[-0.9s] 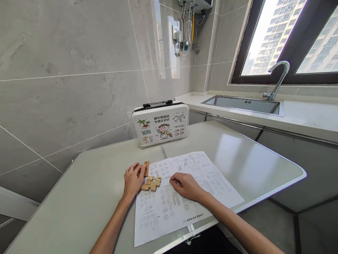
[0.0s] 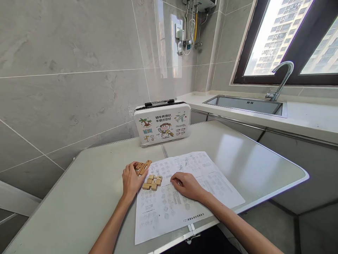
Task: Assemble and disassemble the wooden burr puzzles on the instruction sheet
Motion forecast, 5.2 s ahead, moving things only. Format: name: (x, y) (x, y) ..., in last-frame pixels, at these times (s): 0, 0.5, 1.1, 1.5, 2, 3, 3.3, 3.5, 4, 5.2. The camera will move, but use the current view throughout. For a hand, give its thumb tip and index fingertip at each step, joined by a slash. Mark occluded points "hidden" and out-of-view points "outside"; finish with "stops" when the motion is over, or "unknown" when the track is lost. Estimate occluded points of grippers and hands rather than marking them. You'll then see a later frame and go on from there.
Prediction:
dark slotted wooden puzzle piece: (144, 167) (144, 167) (145, 167) (145, 168) (146, 168) (146, 165) (145, 165) (145, 162) (173, 181) (169, 178)
left hand: (146, 169)/(137, 163) (147, 169)/(139, 170) (147, 169)/(142, 169) (148, 171)/(141, 171) (148, 170)/(142, 171) (145, 169)/(144, 165) (144, 169)/(144, 165) (146, 166)/(145, 163) (170, 182)/(178, 182) (168, 177)/(172, 179)
right hand: (175, 181)/(172, 184) (175, 181)/(172, 184) (175, 181)/(173, 184) (175, 181)/(173, 184) (174, 181)/(173, 184) (175, 181)/(172, 185) (175, 181)/(173, 185) (175, 181)/(173, 184) (178, 184)/(178, 187) (175, 172)/(180, 180)

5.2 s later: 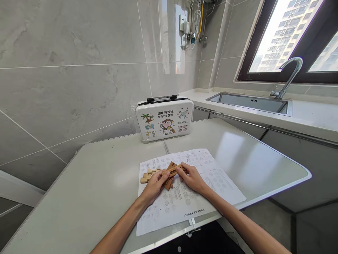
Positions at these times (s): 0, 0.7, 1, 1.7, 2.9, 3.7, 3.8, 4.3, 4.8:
dark slotted wooden puzzle piece: (171, 174) (173, 170) (174, 171) (171, 169) (172, 168) (172, 167) stops
dark slotted wooden puzzle piece: (174, 170) (179, 158) (175, 162) (174, 162) (176, 162) (170, 170) stops
right hand: (177, 168)/(182, 176) (187, 156)/(183, 161) (182, 162)/(180, 166) (179, 168)/(176, 166) (181, 168)/(175, 160) (178, 177)/(169, 168) (178, 175)/(170, 167) (178, 175)/(172, 168) (177, 175)/(173, 170)

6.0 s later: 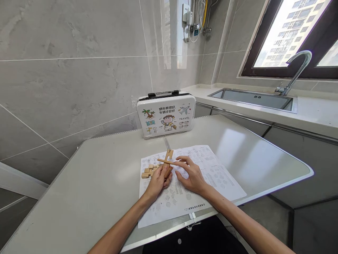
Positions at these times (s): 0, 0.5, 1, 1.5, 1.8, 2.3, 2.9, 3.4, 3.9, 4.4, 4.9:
dark slotted wooden puzzle piece: (168, 159) (170, 159) (160, 154) (165, 156) (166, 157) (170, 159) (173, 159) (168, 158) (170, 161) (173, 165) (175, 171)
dark slotted wooden puzzle piece: (168, 173) (171, 174) (184, 166) (185, 156) (182, 157) (178, 164) (176, 168) (171, 164) (171, 166) (171, 169) (171, 172)
left hand: (169, 165)/(171, 171) (171, 167)/(174, 171) (163, 162)/(167, 164) (165, 164)/(170, 165) (164, 162)/(169, 167) (167, 164)/(172, 170) (169, 166)/(174, 173) (167, 166)/(170, 169) (172, 169)/(176, 175) (175, 175)/(169, 187) (179, 182)/(181, 187)
right hand: (177, 171)/(173, 164) (173, 174)/(173, 172) (186, 155)/(184, 159) (186, 155)/(183, 157) (184, 156)/(182, 160) (181, 163)/(173, 163) (179, 167)/(170, 165) (179, 165)/(173, 163) (179, 166)/(177, 165) (179, 167)/(176, 170) (179, 166)/(177, 171)

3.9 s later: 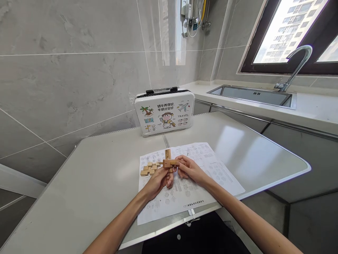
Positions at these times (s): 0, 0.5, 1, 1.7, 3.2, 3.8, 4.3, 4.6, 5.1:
dark slotted wooden puzzle piece: (168, 159) (172, 163) (173, 169) (191, 147) (205, 144) stops
light notched wooden puzzle piece: (147, 172) (147, 172) (147, 172) (147, 172) (147, 172) (147, 172) (148, 174) (157, 178) (164, 187)
light notched wooden puzzle piece: (154, 164) (154, 164) (154, 164) (154, 164) (154, 164) (154, 164) (154, 165) (163, 168) (171, 175)
light notched wooden puzzle piece: (150, 168) (150, 168) (150, 168) (150, 168) (150, 168) (149, 168) (151, 169) (160, 173) (167, 180)
left hand: (170, 167)/(174, 173) (173, 173)/(168, 184) (178, 179)/(180, 185) (178, 175)/(182, 180) (180, 181)/(182, 183) (154, 177)/(151, 160) (152, 176)/(150, 165) (162, 181)/(158, 168) (169, 191)/(166, 176)
right hand: (177, 163)/(175, 163) (177, 165)/(175, 168) (177, 164)/(176, 169) (197, 145)/(195, 147) (209, 158)/(209, 158) (203, 168)/(202, 170) stops

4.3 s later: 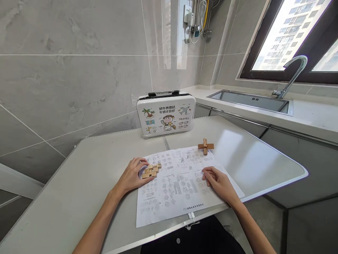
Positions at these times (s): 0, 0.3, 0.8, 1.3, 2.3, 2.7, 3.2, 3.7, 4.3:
light notched wooden puzzle piece: (149, 175) (159, 179) (166, 188) (165, 188) (156, 166) (156, 165) (161, 165) stops
light notched wooden puzzle piece: (155, 167) (164, 170) (172, 177) (172, 177) (172, 177) (172, 175) (167, 169) (162, 167) (161, 168)
light notched wooden puzzle piece: (152, 170) (161, 174) (168, 182) (168, 182) (168, 182) (168, 182) (168, 182) (168, 182) (162, 182)
left hand: (153, 178)/(150, 166) (162, 183)/(159, 169) (170, 193)/(167, 178) (167, 193)/(161, 186) (154, 163)/(161, 164) (153, 161)/(161, 166) (160, 169)/(165, 167) (163, 172)/(168, 172) (160, 169)/(166, 171)
right hand: (204, 171)/(203, 173) (204, 172)/(202, 173) (204, 172)/(203, 173) (204, 172)/(203, 173) (190, 175)/(186, 172) (178, 175)/(175, 173) (171, 172)/(171, 170) (168, 173)/(167, 172) (169, 177)/(163, 181)

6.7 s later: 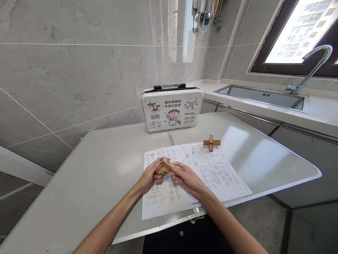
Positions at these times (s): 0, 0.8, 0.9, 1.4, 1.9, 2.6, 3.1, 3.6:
light notched wooden puzzle piece: (164, 167) (164, 167) (166, 169) (165, 170) (167, 172) (186, 159) (204, 149) (204, 149)
left hand: (161, 162)/(168, 161) (171, 174)/(170, 160) (172, 178)/(172, 161) (172, 180)/(172, 164) (174, 183)/(175, 161) (173, 178)/(171, 157) (171, 173)/(172, 162) (171, 173)/(173, 165)
right hand: (172, 165)/(170, 168) (174, 166)/(172, 167) (174, 167)/(173, 171) (171, 172)/(170, 173) (171, 171)/(170, 168) (191, 156)/(190, 161) (208, 147)/(210, 154) (208, 159)/(210, 164)

